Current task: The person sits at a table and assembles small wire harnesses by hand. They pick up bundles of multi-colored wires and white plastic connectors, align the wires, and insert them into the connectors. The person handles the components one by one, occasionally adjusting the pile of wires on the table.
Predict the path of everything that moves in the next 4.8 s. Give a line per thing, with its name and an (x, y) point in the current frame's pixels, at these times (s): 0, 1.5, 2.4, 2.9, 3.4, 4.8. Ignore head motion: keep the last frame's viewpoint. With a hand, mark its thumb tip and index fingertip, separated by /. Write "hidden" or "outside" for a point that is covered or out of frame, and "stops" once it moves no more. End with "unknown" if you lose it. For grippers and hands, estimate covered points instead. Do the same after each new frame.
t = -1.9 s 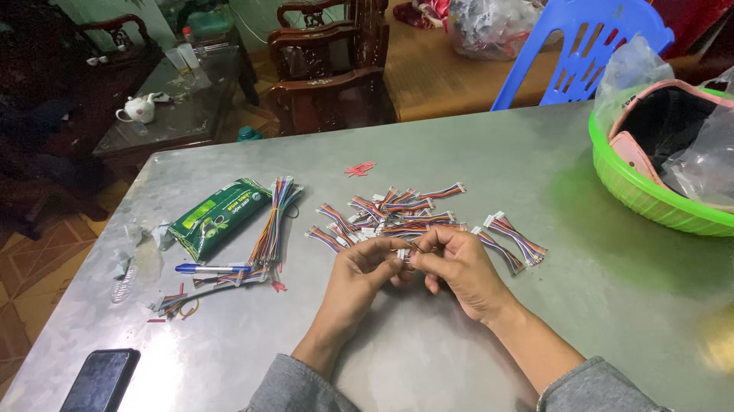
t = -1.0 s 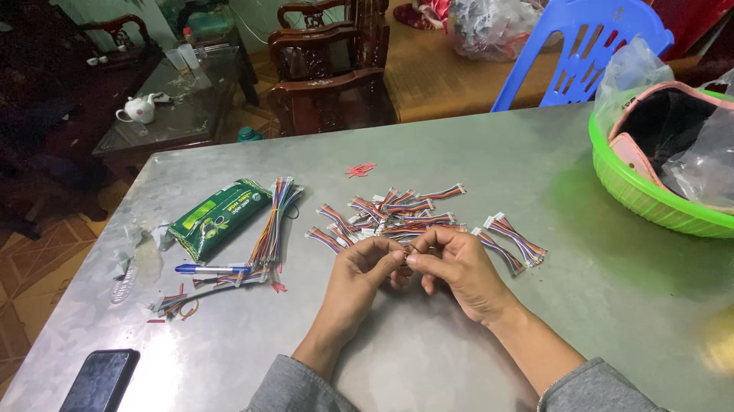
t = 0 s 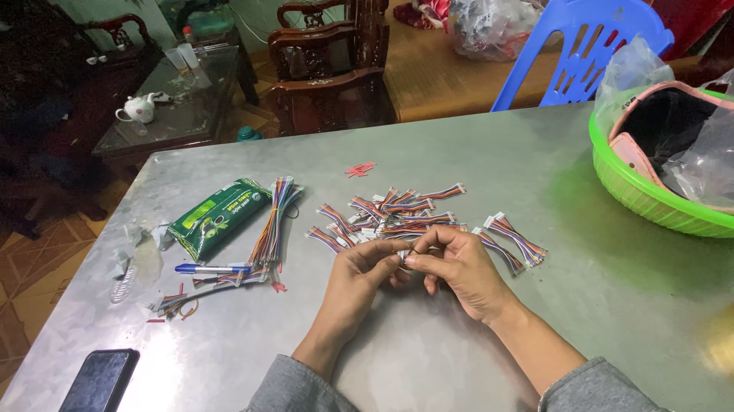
multicolored wire harness with white connectors: (415, 253) (455, 233) hidden hidden hidden (486, 237)
left hand: (401, 258)/(408, 242) (359, 231)/(364, 223) (378, 235)/(391, 255) (383, 233)/(401, 239) (371, 263)/(381, 256) (401, 257)/(405, 271)
right hand: (406, 260)/(415, 255) (444, 236)/(447, 228) (435, 245)/(423, 225) (433, 244)/(422, 224) (440, 245)/(431, 228) (410, 241)/(403, 244)

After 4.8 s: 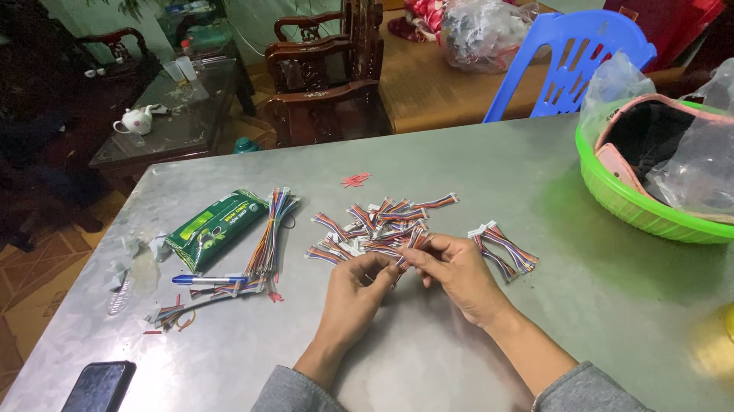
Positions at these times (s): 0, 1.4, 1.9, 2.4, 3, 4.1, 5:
left hand: (396, 265)/(400, 280) (397, 265)/(392, 271) (384, 252)/(393, 247) (384, 253)/(389, 240) (387, 258)/(392, 248) (395, 257)/(397, 252) (395, 270)/(400, 248)
right hand: (404, 250)/(397, 253) (410, 249)/(416, 254) (406, 263)/(405, 257) (402, 265)/(406, 260) stops

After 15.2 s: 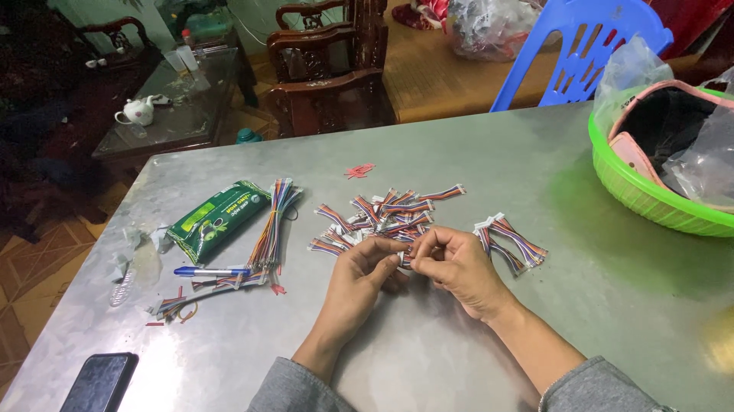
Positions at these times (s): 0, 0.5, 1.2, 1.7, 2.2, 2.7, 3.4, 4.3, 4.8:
multicolored wire harness with white connectors: (414, 251) (413, 257) (502, 249) stops
pile of multicolored wire bundles: (381, 216) (381, 216) (388, 229) (384, 226) (390, 224) (379, 236) (373, 245) (380, 235) (377, 236)
short multicolored wire bundle: hidden hidden hidden hidden hidden (339, 336) (339, 336) (339, 336) (351, 284)
left hand: (398, 259)/(408, 246) (399, 260)/(410, 247) (362, 244)/(354, 223) (351, 238)/(341, 217) (363, 259)/(353, 228) (354, 249)/(357, 237) (332, 269)/(338, 257) (340, 263)/(348, 244) (351, 294)/(337, 286)
right hand: (410, 266)/(416, 262) (405, 266)/(411, 261) (571, 347)/(579, 367) unknown

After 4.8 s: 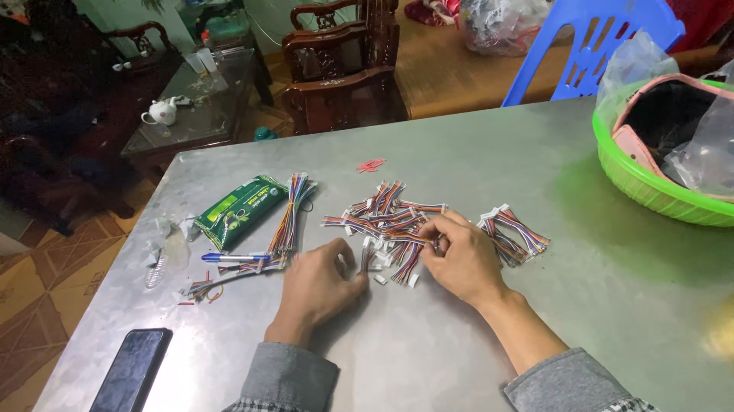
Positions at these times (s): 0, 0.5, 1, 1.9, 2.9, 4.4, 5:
short multicolored wire bundle: (362, 261) (344, 241) hidden hidden (334, 251) stops
multicolored wire bundle with white connector: hidden hidden hidden hidden (370, 229) (411, 238) (405, 237)
left hand: (363, 277)/(350, 269) (342, 254)/(340, 245) (357, 254)/(356, 240) (381, 270)/(384, 261) (385, 245)/(395, 245) (413, 260)/(409, 279) (406, 254)/(407, 270)
right hand: (430, 248)/(423, 237) (420, 246)/(411, 245) (443, 218)/(439, 211) (436, 228)/(433, 210) (397, 249)/(390, 237) (401, 235)/(403, 241) (418, 218)/(412, 224)

